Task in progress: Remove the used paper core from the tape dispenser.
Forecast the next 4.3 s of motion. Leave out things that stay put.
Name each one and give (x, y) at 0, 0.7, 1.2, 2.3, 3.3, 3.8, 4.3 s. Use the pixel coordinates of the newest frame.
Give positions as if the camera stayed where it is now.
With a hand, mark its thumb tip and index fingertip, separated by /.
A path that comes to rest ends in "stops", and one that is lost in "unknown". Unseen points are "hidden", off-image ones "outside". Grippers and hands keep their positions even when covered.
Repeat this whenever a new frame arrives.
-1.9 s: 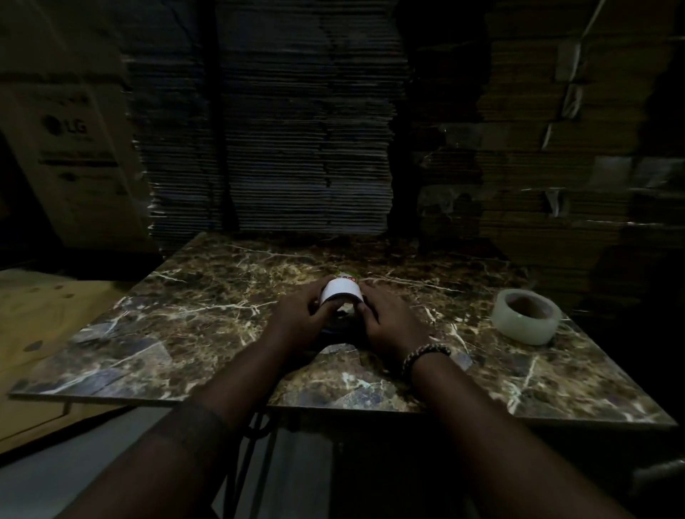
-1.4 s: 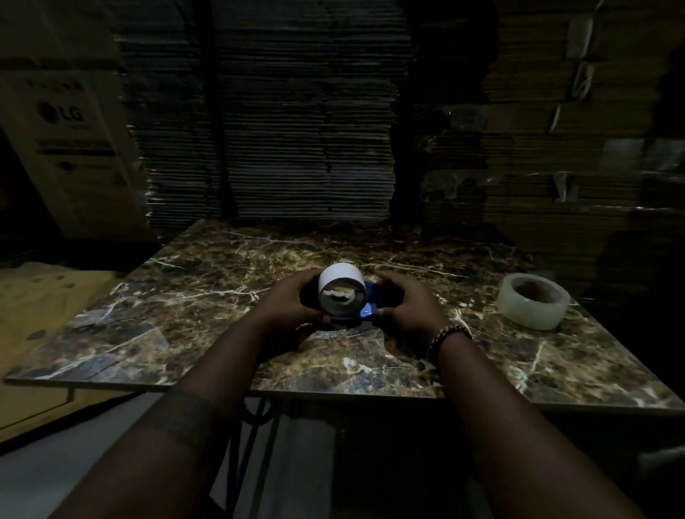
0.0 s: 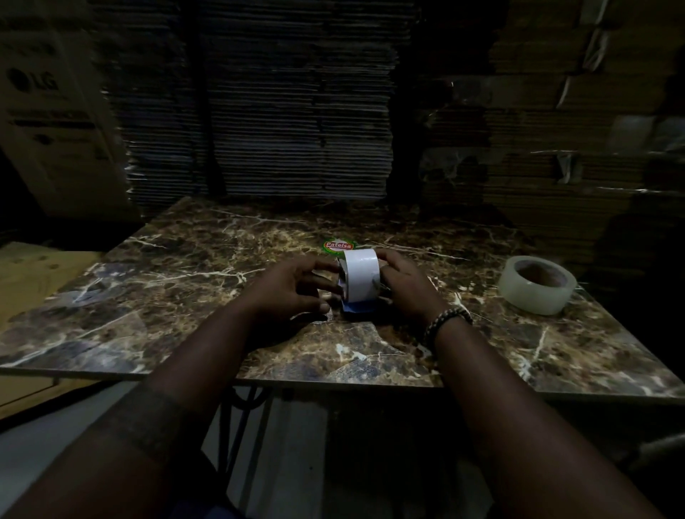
blue tape dispenser: (359, 301) (359, 304) (357, 306) (354, 304) (345, 293) (314, 275) (315, 276)
white paper tape core: (361, 275) (359, 273) (359, 274) (355, 271) (348, 257) (317, 248) (311, 249)
left hand: (323, 311)/(339, 274) (346, 300)/(348, 255) (345, 283)/(346, 253) (345, 294)/(350, 251) (332, 249)/(347, 251) (292, 230)/(304, 241) (297, 289)/(303, 247)
right hand: (375, 267)/(362, 256) (354, 294)/(360, 244) (358, 299)/(359, 246) (350, 285)/(360, 242) (349, 240)/(357, 249) (340, 271)/(341, 252) (317, 253)/(311, 221)

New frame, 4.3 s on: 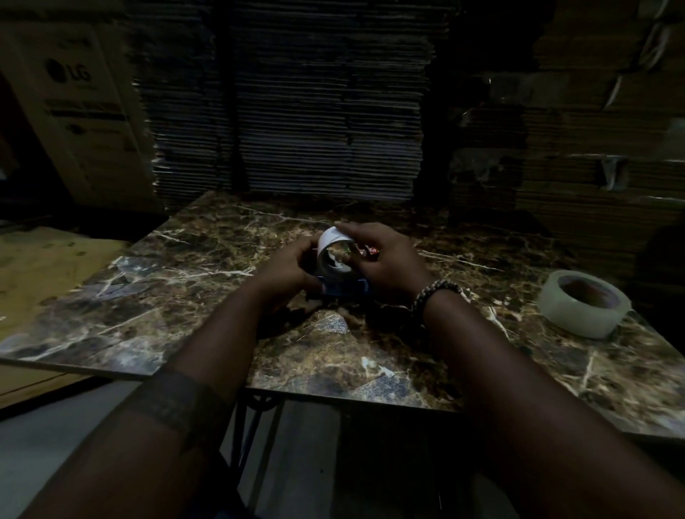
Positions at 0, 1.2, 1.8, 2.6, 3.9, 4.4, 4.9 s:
blue tape dispenser: (341, 282) (350, 287) (376, 299) (380, 303) (373, 293) stops
white paper tape core: (338, 254) (367, 251) (379, 260) (378, 262) (420, 261) (445, 262) (447, 272)
left hand: (321, 294)/(329, 250) (332, 304)/(345, 254) (345, 295)/(354, 274) (353, 297)/(357, 249) (348, 298)/(366, 256) stops
right hand: (344, 258)/(340, 224) (375, 258)/(381, 236) (391, 263)/(392, 243) (384, 253)/(384, 230) (415, 287)/(423, 238) (450, 286)/(449, 237) (451, 285)/(449, 234)

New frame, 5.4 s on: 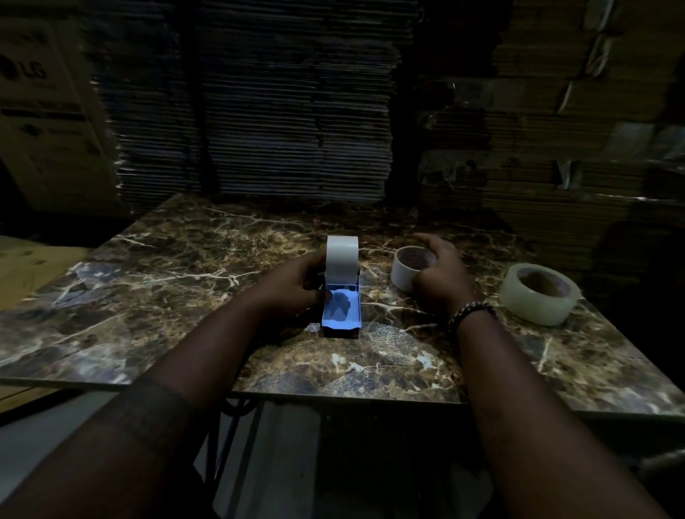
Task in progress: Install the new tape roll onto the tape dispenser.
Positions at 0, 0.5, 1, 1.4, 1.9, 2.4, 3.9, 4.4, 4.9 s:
white paper tape core: (413, 269) (419, 267) (440, 263) stops
clear packing tape roll: (539, 294) (539, 294) (539, 294) (542, 286) (522, 267) (427, 233) (372, 258) stops
left hand: (323, 299)/(337, 254) (369, 263)/(336, 199) (548, 310)/(516, 221) (565, 321)/(505, 272) (508, 276)/(475, 232) (380, 210)/(389, 202) (342, 283)/(342, 233) stops
right hand: (415, 280)/(412, 240) (410, 258)/(414, 241) (503, 269)/(513, 251) (511, 295)/(535, 267) (499, 273)/(537, 242) (418, 248)/(445, 203) (374, 274)/(384, 224) stops

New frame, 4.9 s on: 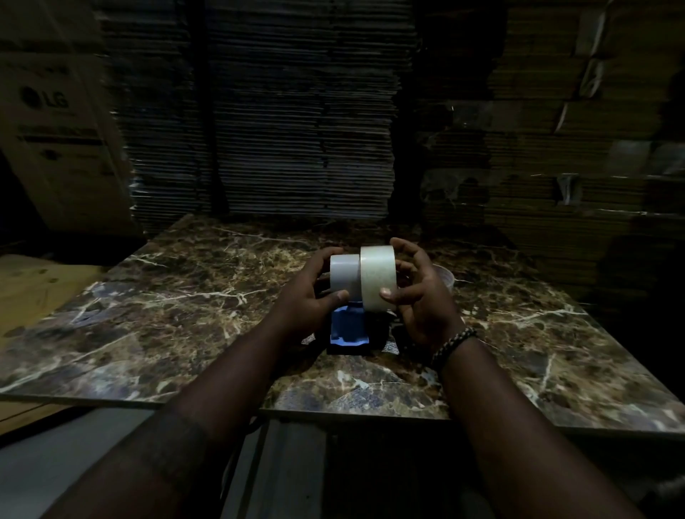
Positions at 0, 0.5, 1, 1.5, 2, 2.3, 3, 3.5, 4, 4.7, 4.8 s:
blue tape dispenser: (348, 312) (345, 314) (346, 312) (345, 314) (347, 321) (346, 322) (335, 323) (325, 321) stops
clear packing tape roll: (378, 278) (380, 277) (380, 276) (376, 281) (368, 283) (362, 281) (344, 277) (335, 278) (330, 279) stops
left hand: (348, 296)/(344, 252) (345, 298)/(343, 253) (345, 294)/(343, 251) (349, 301)/(341, 256) (341, 306)/(346, 260) (334, 287)/(344, 249) (364, 293)/(339, 250) (331, 293)/(327, 256) (316, 287)/(321, 253) (305, 290)/(321, 251) (304, 289)/(320, 250)
right hand: (380, 296)/(390, 243) (384, 294)/(387, 246) (382, 293)/(384, 247) (376, 306)/(380, 247) (365, 316)/(374, 252) (356, 314)/(371, 249) (340, 310)/(381, 230) (350, 296)/(391, 235) (379, 270)/(375, 271) (365, 278)/(355, 287) (365, 274)/(356, 290)

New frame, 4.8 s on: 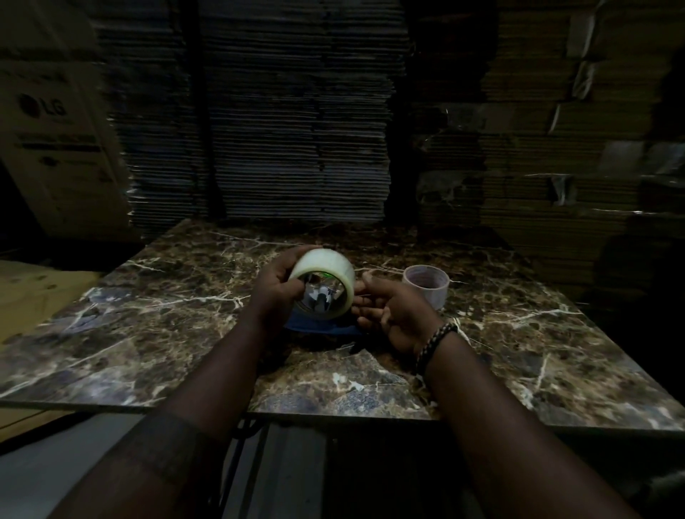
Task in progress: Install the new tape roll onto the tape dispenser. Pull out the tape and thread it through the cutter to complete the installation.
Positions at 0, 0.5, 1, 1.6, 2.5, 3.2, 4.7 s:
left hand: (300, 292)/(315, 253) (304, 291)/(317, 254) (305, 294)/(320, 255) (311, 294)/(320, 255) (311, 300)/(326, 253) stops
right hand: (360, 276)/(351, 292) (354, 291)/(351, 290) (354, 293)/(354, 286) (357, 291)/(353, 283) (361, 284)/(360, 285) (357, 290)/(352, 305) (357, 293)/(361, 303)

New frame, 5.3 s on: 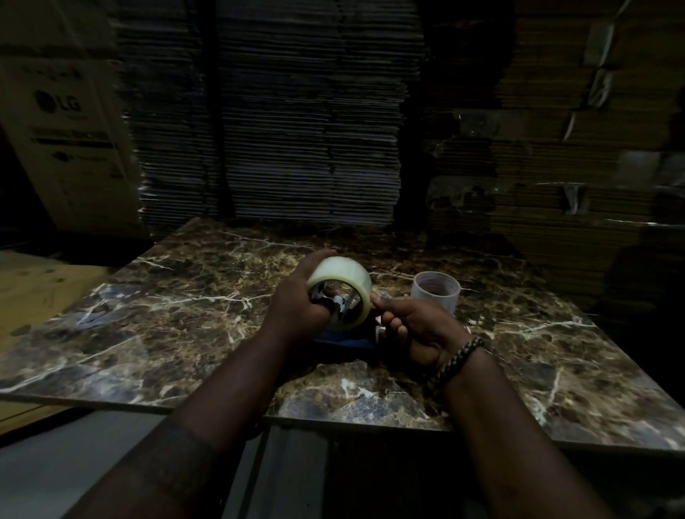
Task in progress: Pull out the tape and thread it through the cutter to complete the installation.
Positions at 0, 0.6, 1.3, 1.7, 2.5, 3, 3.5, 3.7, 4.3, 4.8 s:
right hand: (369, 299)/(373, 310) (366, 302)/(366, 315) (368, 304)/(368, 314) (372, 309)/(374, 313) (370, 309)/(381, 313) (374, 305)/(394, 312) (388, 297)/(393, 304) (391, 296)/(395, 299) (373, 302)/(377, 296) (387, 291)/(401, 274)

